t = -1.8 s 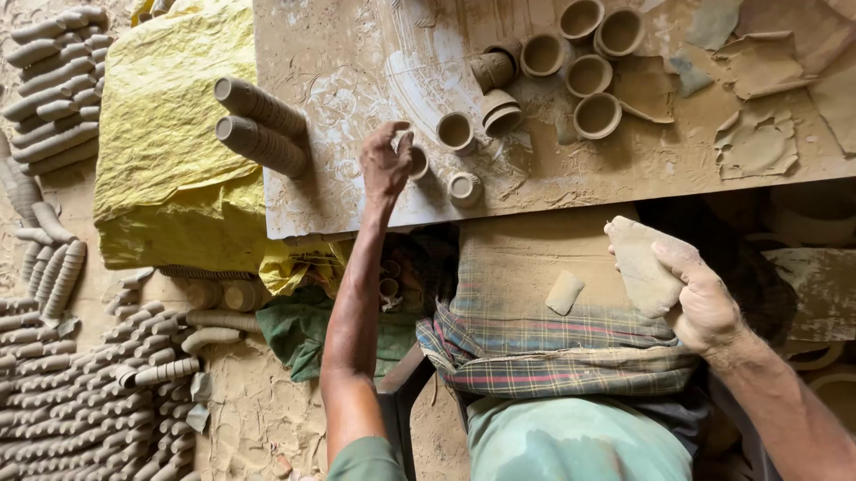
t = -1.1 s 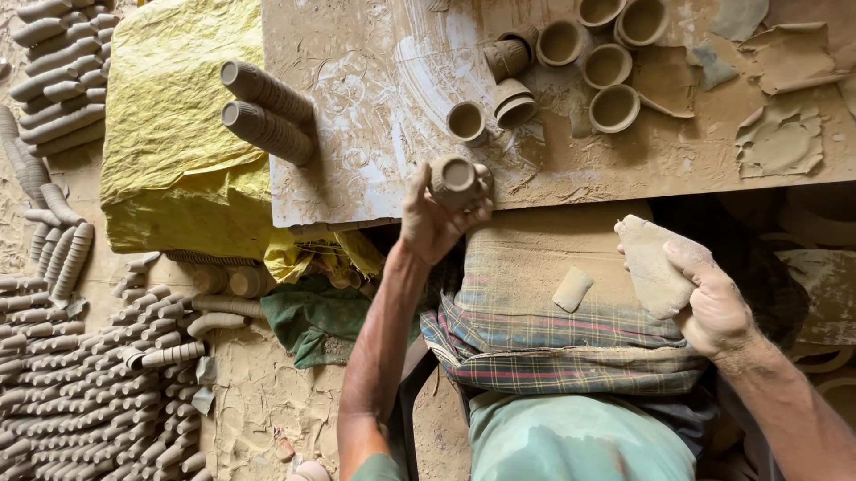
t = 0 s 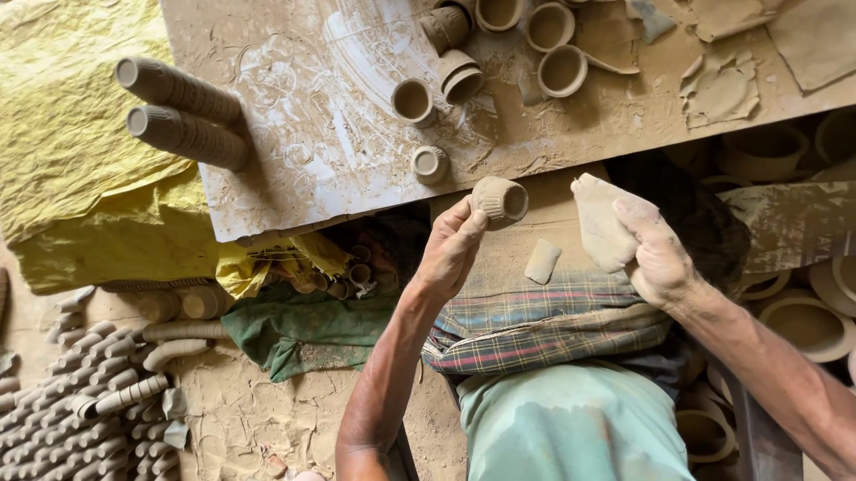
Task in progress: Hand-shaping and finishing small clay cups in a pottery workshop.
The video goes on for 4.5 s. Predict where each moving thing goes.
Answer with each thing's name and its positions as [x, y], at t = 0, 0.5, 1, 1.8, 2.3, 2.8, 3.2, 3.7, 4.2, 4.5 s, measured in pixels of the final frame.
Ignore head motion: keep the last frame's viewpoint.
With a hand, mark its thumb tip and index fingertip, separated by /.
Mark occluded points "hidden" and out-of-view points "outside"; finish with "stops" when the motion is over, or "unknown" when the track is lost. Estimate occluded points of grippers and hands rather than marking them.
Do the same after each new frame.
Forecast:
small ribbed clay cup: [500, 202] [526, 215] [507, 199] [501, 205] [514, 215] [531, 221] [504, 201] [525, 203] [519, 190] [524, 213]
clay-dusted sandpaper sheet: [607, 224] [555, 211] [540, 214] [551, 195] [528, 225] [534, 181] [561, 190] [548, 197] [547, 200] [534, 183]
left hand: [480, 214]/[501, 198] [527, 242]/[534, 227] [521, 224]/[532, 211] [480, 211]/[501, 199] [509, 223]/[523, 232] [528, 241]/[533, 222] [493, 224]/[505, 205] [528, 230]/[539, 220] [517, 229]/[537, 212] [534, 242]/[532, 221]
right hand: [619, 207]/[592, 192] [579, 199]/[540, 186] [564, 197]/[528, 172] [561, 183]/[543, 155] [507, 199]/[497, 147] [542, 175]/[510, 152] [580, 184]/[556, 162] [576, 172]/[528, 152] [570, 175]/[524, 155] [555, 181]/[526, 144]

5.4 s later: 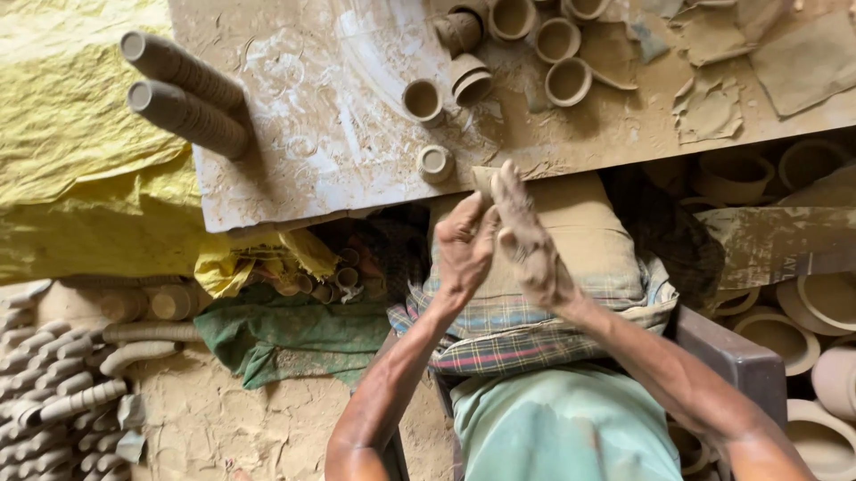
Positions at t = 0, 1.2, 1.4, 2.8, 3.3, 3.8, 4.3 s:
small ribbed clay cup: [487, 183] [485, 191] [516, 208] [537, 219] [513, 213] [501, 216] [488, 214]
clay-dusted sandpaper sheet: [506, 216] [514, 214] [533, 185] [538, 189] [559, 194] [554, 196] [538, 191]
left hand: [501, 212]/[502, 210] [503, 215]/[510, 213] [513, 222]/[524, 215] [523, 238]/[530, 226] [493, 226]/[514, 197] [514, 248]/[480, 181] [468, 219]/[487, 186]
right hand: [510, 237]/[500, 180] [543, 188]/[520, 147] [566, 166]/[523, 143] [571, 165]/[524, 158] [592, 172]/[548, 149] [590, 178]/[556, 168] [603, 176]/[545, 153]

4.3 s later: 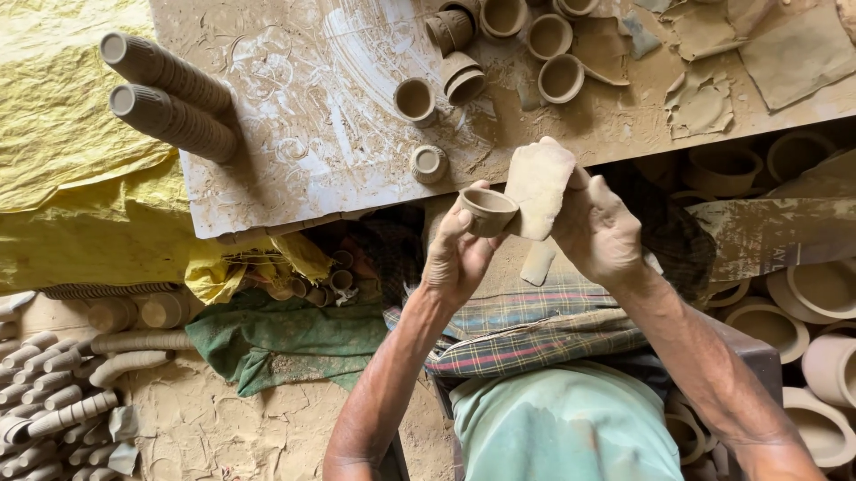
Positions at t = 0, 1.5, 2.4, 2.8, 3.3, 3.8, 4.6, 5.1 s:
small ribbed clay cup: [487, 211] [516, 239] hidden hidden hidden hidden hidden hidden
clay-dusted sandpaper sheet: [538, 188] [546, 250] [546, 245] [509, 272] [535, 243] [534, 243] [533, 243] [556, 251]
left hand: [467, 217]/[485, 184] [529, 242]/[512, 224] [532, 267]/[518, 250] [511, 229]/[520, 226] [518, 262]/[523, 250] [522, 247]/[532, 221] [518, 222]/[526, 219] [543, 253]/[547, 240]
right hand: [603, 172]/[544, 150] [536, 194]/[513, 214] [507, 198]/[471, 219] [492, 269]/[480, 254] [526, 197]/[480, 214] [521, 225]/[494, 212] [505, 216]/[518, 205] [493, 274]/[479, 245]

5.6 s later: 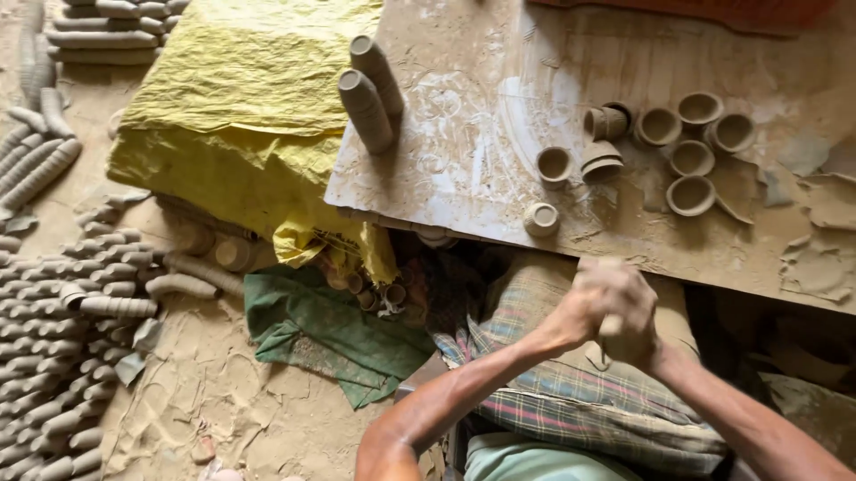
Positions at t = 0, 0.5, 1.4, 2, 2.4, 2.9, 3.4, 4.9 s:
small ribbed clay cup: hidden [587, 268] [600, 325] [594, 319] [578, 283] hidden hidden [585, 290]
clay-dusted sandpaper sheet: [609, 334] [783, 369] [793, 412] [765, 393] [759, 426] [691, 462] outside [691, 397]
left hand: [605, 306]/[617, 301] [586, 246]/[585, 248] [608, 312]/[594, 302] [606, 319]/[592, 307] [584, 243]/[606, 272] [503, 348]/[494, 349] [489, 385]/[483, 380] [575, 256]/[601, 275]
right hand: [618, 274]/[610, 257] [803, 302]/[779, 326] [782, 326]/[775, 341] [764, 337]/[760, 352] [752, 347]/[731, 378] [672, 444]/[675, 423] [674, 467]/[670, 452] [687, 353]/[670, 348]

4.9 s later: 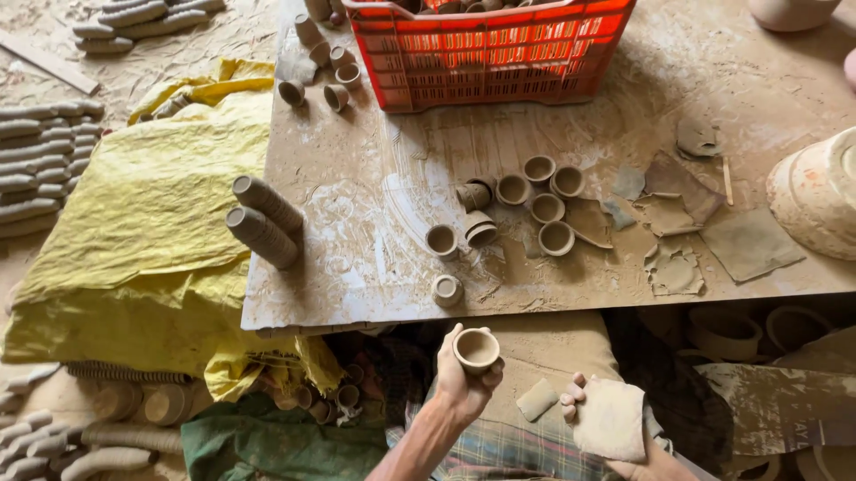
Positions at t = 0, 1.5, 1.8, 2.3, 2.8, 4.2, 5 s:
small ribbed clay cup: [476, 349] [486, 348] [489, 347] [473, 347] [464, 365] [494, 351] [496, 360]
clay-dusted sandpaper sheet: [610, 420] [582, 382] [615, 392] [611, 392] [608, 397] [612, 396] [607, 400]
left hand: [459, 320]/[485, 330] [469, 316]/[495, 330] [470, 317]/[498, 330] [458, 313]/[491, 325] [456, 323]/[488, 345] [508, 338]/[497, 331] [515, 355]/[505, 334]
right hand: [593, 377]/[578, 378] [613, 342]/[593, 354] [621, 342]/[608, 350] [608, 342]/[598, 352] [599, 346]/[595, 360] [609, 342]/[601, 356] [607, 342]/[597, 358]

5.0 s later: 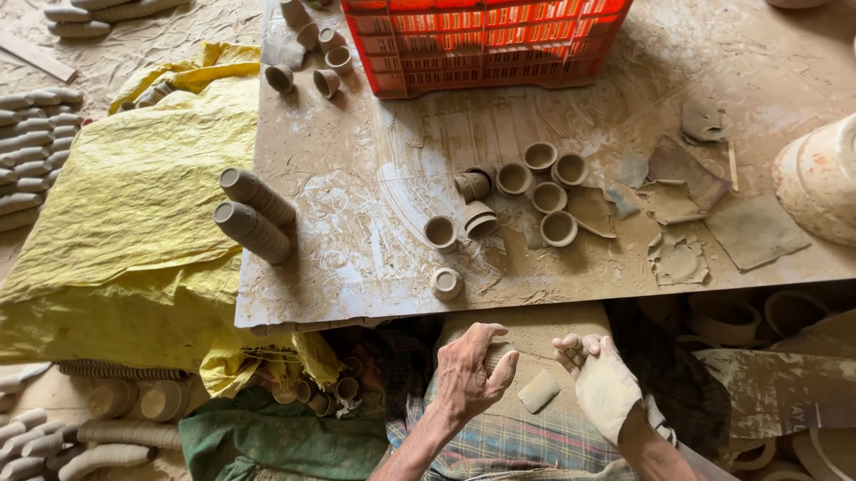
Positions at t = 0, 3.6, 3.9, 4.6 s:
small ribbed clay cup: [495, 358] hidden hidden [528, 358]
clay-dusted sandpaper sheet: [607, 394] [590, 374] [560, 375] [560, 368]
right hand: [607, 335]/[596, 352] [600, 324]/[565, 316] [565, 340]/[538, 330] [548, 322]/[542, 332]

